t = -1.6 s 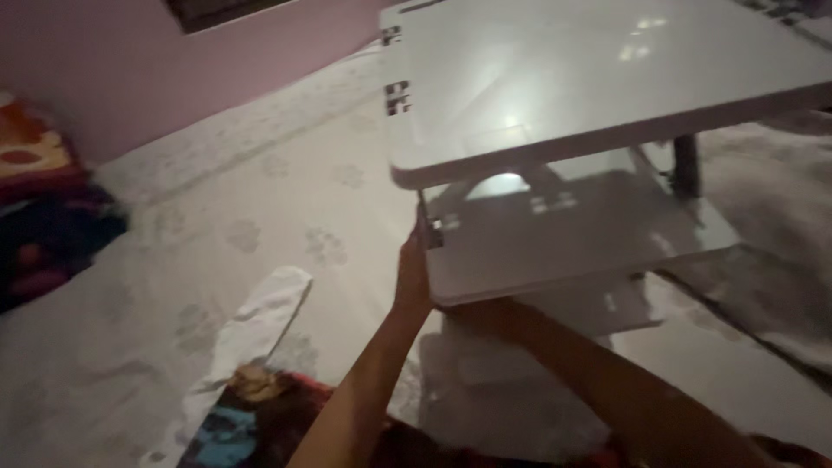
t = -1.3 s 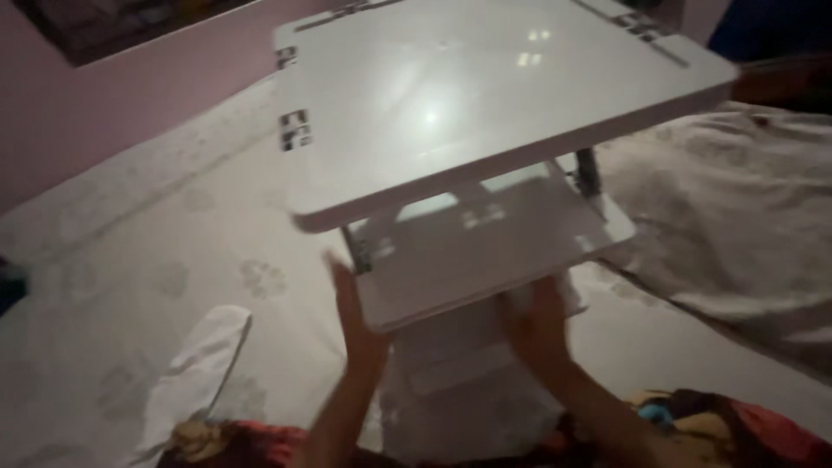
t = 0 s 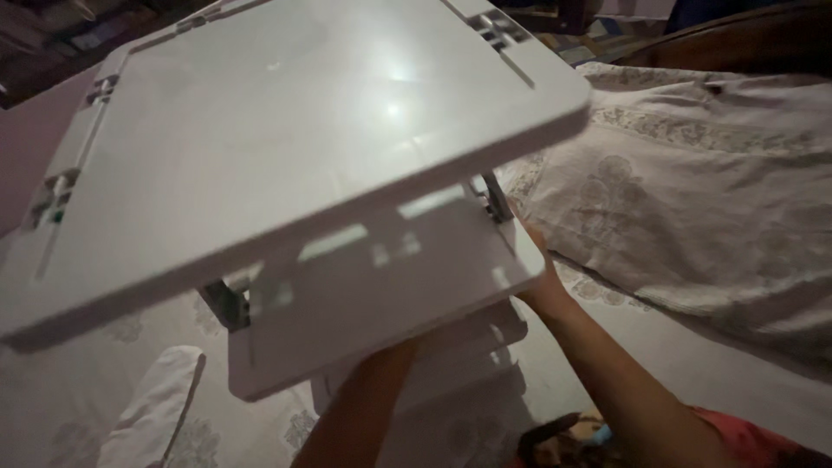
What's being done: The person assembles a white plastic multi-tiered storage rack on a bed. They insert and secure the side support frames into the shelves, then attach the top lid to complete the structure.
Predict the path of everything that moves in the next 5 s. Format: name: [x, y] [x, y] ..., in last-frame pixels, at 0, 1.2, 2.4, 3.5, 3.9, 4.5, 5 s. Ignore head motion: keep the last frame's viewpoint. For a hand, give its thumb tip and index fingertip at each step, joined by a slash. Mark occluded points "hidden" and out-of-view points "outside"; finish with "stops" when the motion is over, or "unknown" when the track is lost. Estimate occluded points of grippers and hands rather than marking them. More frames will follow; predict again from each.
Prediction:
white plastic multi-tiered storage rack: [351, 202] [366, 223] [401, 278] [395, 276] [396, 281] [395, 252] [390, 233]
left hand: [437, 268]/[426, 237] [420, 294]/[415, 268] [339, 436]/[314, 411] [385, 450]/[337, 402] [373, 429]/[357, 400] [371, 425]/[361, 394] [380, 425]/[367, 392]
right hand: [478, 254]/[488, 200] [491, 278]/[493, 270] [395, 379]/[393, 364] [393, 357]/[393, 346] [390, 350]/[391, 341] [361, 320]/[365, 325] [352, 317]/[364, 295]

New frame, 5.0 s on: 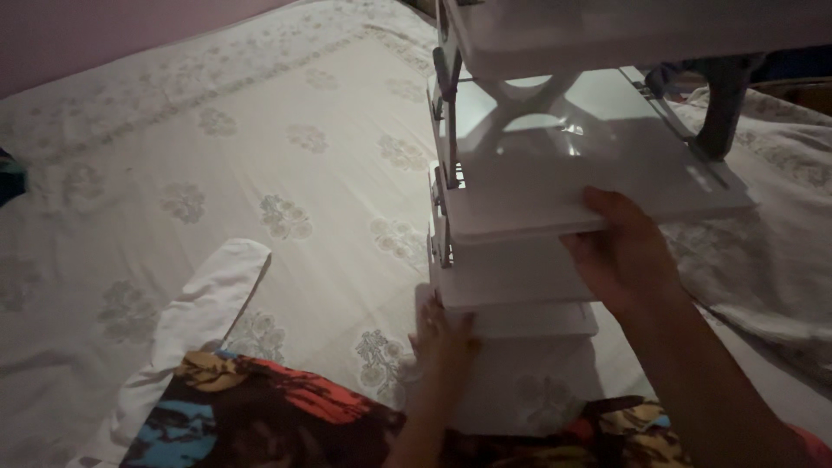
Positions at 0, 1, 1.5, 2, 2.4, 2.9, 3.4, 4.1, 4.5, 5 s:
white plastic multi-tiered storage rack: [585, 149] [574, 129] [578, 134] [572, 138] [573, 150] [522, 144] [583, 159] [576, 150] [581, 164] [581, 163]
left hand: [478, 342]/[468, 311] [515, 225]/[435, 133] [463, 201]/[474, 201] [464, 205]/[471, 201] [461, 212]/[470, 207] [457, 252]/[453, 238] [488, 240]/[496, 226] [416, 314]/[399, 294] [467, 352]/[427, 316] [414, 293]/[393, 257]
right hand: [590, 194]/[584, 186] [585, 201]/[576, 202] [575, 204]/[572, 210] [481, 257]/[485, 229] [419, 263]/[428, 244] [454, 253]/[447, 240] [454, 284]/[459, 256] [612, 232]/[619, 227] [625, 235]/[627, 205] [626, 227]/[624, 198]

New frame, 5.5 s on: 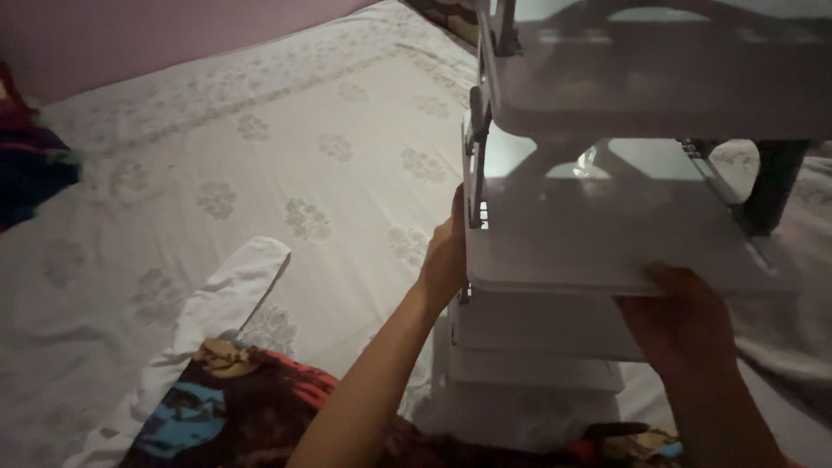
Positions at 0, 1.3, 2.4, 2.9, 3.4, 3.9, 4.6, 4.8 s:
white plastic multi-tiered storage rack: [624, 175] [608, 174] [598, 180] [579, 196] [569, 217] [560, 204] [528, 202] [499, 196]
left hand: [486, 228]/[474, 190] [458, 218]/[453, 166] [465, 262]/[453, 240] [451, 266]/[443, 254] [425, 258]/[456, 271] [443, 276]/[448, 275] [435, 273]/[437, 269] [431, 276]/[431, 273]
right hand: [653, 263]/[647, 233] [440, 324]/[438, 284] [440, 338]/[438, 307] [469, 331]/[471, 304] [428, 327]/[433, 307] [434, 320]/[438, 303] [455, 335]/[451, 318] [576, 340]/[582, 339]

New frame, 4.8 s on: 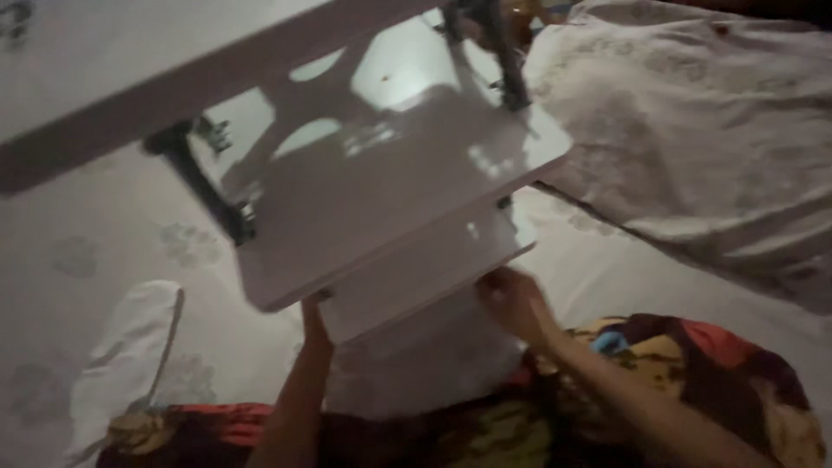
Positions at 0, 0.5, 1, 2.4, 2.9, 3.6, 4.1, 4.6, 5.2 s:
white plastic multi-tiered storage rack: [370, 169] [390, 168] [353, 175] [347, 146] [329, 166] [368, 145] [355, 163] [350, 169] [364, 171]
left hand: [325, 274]/[332, 266] [428, 242]/[401, 215] [511, 193]/[489, 180] [497, 209]/[484, 195] [491, 232]/[486, 221] [460, 260]/[442, 236] [441, 331]/[428, 298] [401, 329]/[401, 303] [410, 334]/[398, 303]
right hand: [484, 288]/[492, 284] [492, 247]/[498, 219] [492, 258]/[493, 231] [480, 257]/[510, 201] [486, 251]/[486, 217] [493, 223]/[477, 210] [458, 224]/[451, 225] [452, 247]/[438, 247] [441, 259]/[446, 265]

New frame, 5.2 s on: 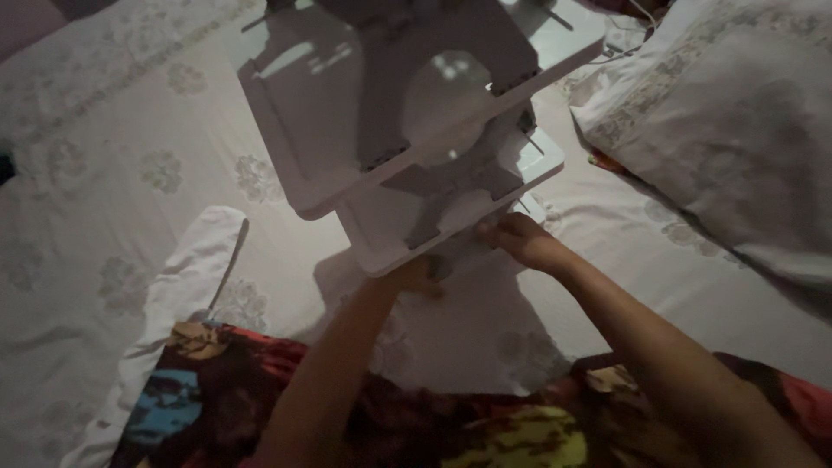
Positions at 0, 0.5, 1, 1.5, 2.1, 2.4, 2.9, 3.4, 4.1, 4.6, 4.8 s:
white plastic multi-tiered storage rack: [422, 124] [415, 122] [421, 110] [428, 123] [418, 101] [406, 96] [365, 113] [361, 119] [406, 127] [405, 126] [397, 122]
left hand: [439, 299]/[434, 266] [438, 299]/[435, 264] [458, 247]/[451, 254] [445, 291]/[449, 261] [471, 235]/[464, 229] [467, 252]/[468, 246] [385, 253]/[392, 250] [516, 262]/[490, 246] [522, 219]/[506, 212] [512, 225]/[500, 215] [507, 229]/[497, 218]
right hand: [484, 229]/[490, 237] [478, 222]/[486, 229] [497, 221]/[490, 224] [502, 205]/[489, 217] [525, 196]/[519, 191] [523, 206]/[546, 189] [486, 264]/[508, 266] [487, 266]/[502, 238] [514, 227]/[543, 187] [515, 245]/[559, 186] [522, 241]/[565, 181]

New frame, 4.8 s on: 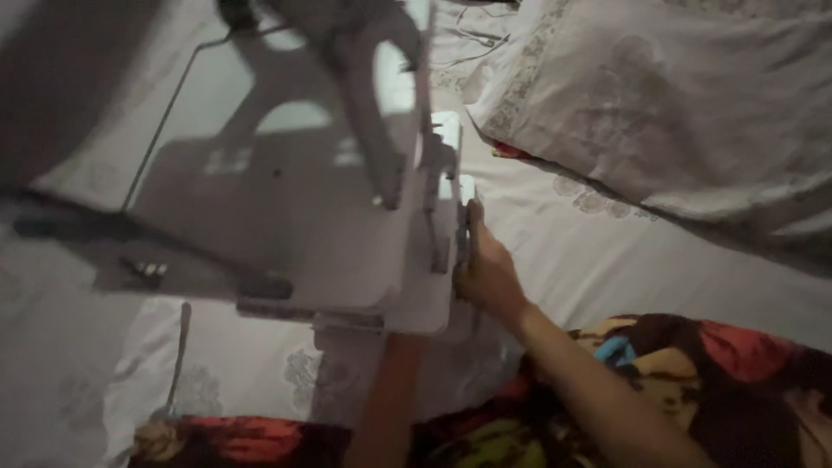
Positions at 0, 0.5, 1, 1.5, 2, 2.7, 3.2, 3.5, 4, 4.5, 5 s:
white plastic multi-tiered storage rack: [299, 182] [293, 188] [286, 176] [289, 180] [333, 159] [311, 162] [327, 152] [332, 155] [345, 153] [351, 161] [359, 165]
left hand: [442, 254]/[432, 244] [446, 255]/[435, 242] [453, 258]/[442, 241] [478, 344]/[471, 312] [329, 309]/[313, 283] [463, 216]/[444, 211] [453, 219]/[448, 211] [449, 221]/[448, 213] [408, 238]/[412, 224] [402, 234]/[403, 221] [386, 259]/[388, 262]
right hand: [458, 264]/[481, 195] [445, 241]/[466, 195] [456, 273]/[460, 199] [455, 212]/[447, 202] [400, 289]/[401, 295] [455, 292]/[471, 244] [441, 293]/[456, 246] [429, 297]/[449, 263] [443, 296]/[454, 256] [442, 233]/[435, 246] [445, 231]/[437, 245]

